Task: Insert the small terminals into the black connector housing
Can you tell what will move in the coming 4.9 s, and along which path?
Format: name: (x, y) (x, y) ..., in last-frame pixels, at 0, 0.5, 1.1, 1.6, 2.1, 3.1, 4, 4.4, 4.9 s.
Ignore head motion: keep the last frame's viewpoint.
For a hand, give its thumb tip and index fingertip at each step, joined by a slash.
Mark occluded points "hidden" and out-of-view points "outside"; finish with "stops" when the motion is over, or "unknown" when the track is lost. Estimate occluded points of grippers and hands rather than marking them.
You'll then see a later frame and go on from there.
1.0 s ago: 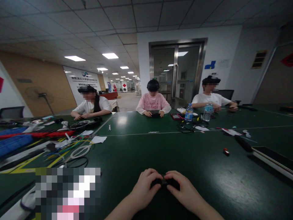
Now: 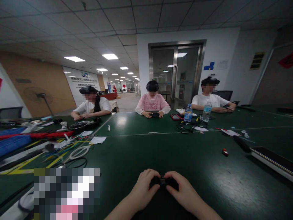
left hand: (156, 187)/(161, 181) (156, 188)/(158, 182) (158, 191)/(158, 173) (157, 190)/(160, 178) (160, 194)/(161, 177) stops

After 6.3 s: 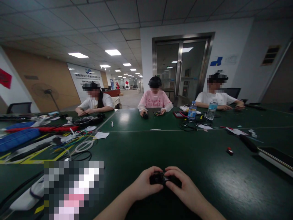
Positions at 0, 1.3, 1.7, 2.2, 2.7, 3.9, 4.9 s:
small gray terminal: (166, 180) (188, 158) (189, 158) (187, 159) (185, 159) (166, 180) hidden
right hand: (167, 182)/(164, 177) (190, 158)/(189, 154) (191, 158)/(189, 154) (190, 158)/(188, 154) (188, 159)/(185, 155) (168, 184)/(163, 179) (170, 187)/(163, 175)

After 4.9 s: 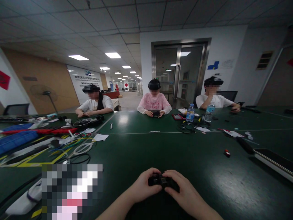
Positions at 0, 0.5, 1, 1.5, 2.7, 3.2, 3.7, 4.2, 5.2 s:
right hand: (168, 189)/(162, 177) (169, 185)/(163, 183) (170, 183)/(165, 174) (169, 184)/(164, 181) (169, 187)/(164, 176) (169, 185)/(163, 178) (168, 185)/(163, 178) stops

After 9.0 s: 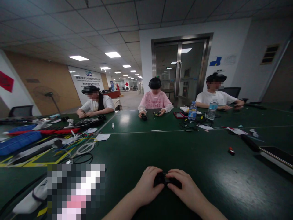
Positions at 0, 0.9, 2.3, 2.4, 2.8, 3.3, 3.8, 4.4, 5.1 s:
small gray terminal: hidden hidden hidden hidden (176, 163) (188, 160) (188, 160) (183, 160) (168, 178)
right hand: (170, 184)/(165, 178) (170, 184)/(165, 179) (170, 184)/(166, 180) (170, 184)/(166, 179) (178, 166)/(177, 159) (188, 160)/(189, 156) (188, 160)/(188, 157) (185, 161)/(182, 159) (170, 182)/(164, 177)

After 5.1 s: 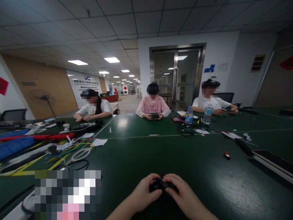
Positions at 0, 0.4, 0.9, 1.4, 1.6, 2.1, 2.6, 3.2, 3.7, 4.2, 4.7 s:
left hand: (160, 194)/(162, 180) (160, 193)/(162, 179) (161, 192)/(161, 179) (160, 187)/(161, 179) (160, 187)/(161, 178) (159, 187)/(159, 175) (160, 186)/(161, 180) (159, 186)/(162, 181) (160, 187)/(162, 181) (159, 188)/(160, 174) (160, 190)/(160, 174)
right hand: (167, 189)/(161, 183) (166, 188)/(161, 181) (166, 190)/(161, 180) (168, 190)/(162, 177) (168, 188)/(163, 176) (167, 187)/(165, 186) (167, 189)/(162, 181) (168, 188)/(162, 180) (167, 189)/(162, 179) (168, 189)/(162, 175) (168, 190)/(161, 182)

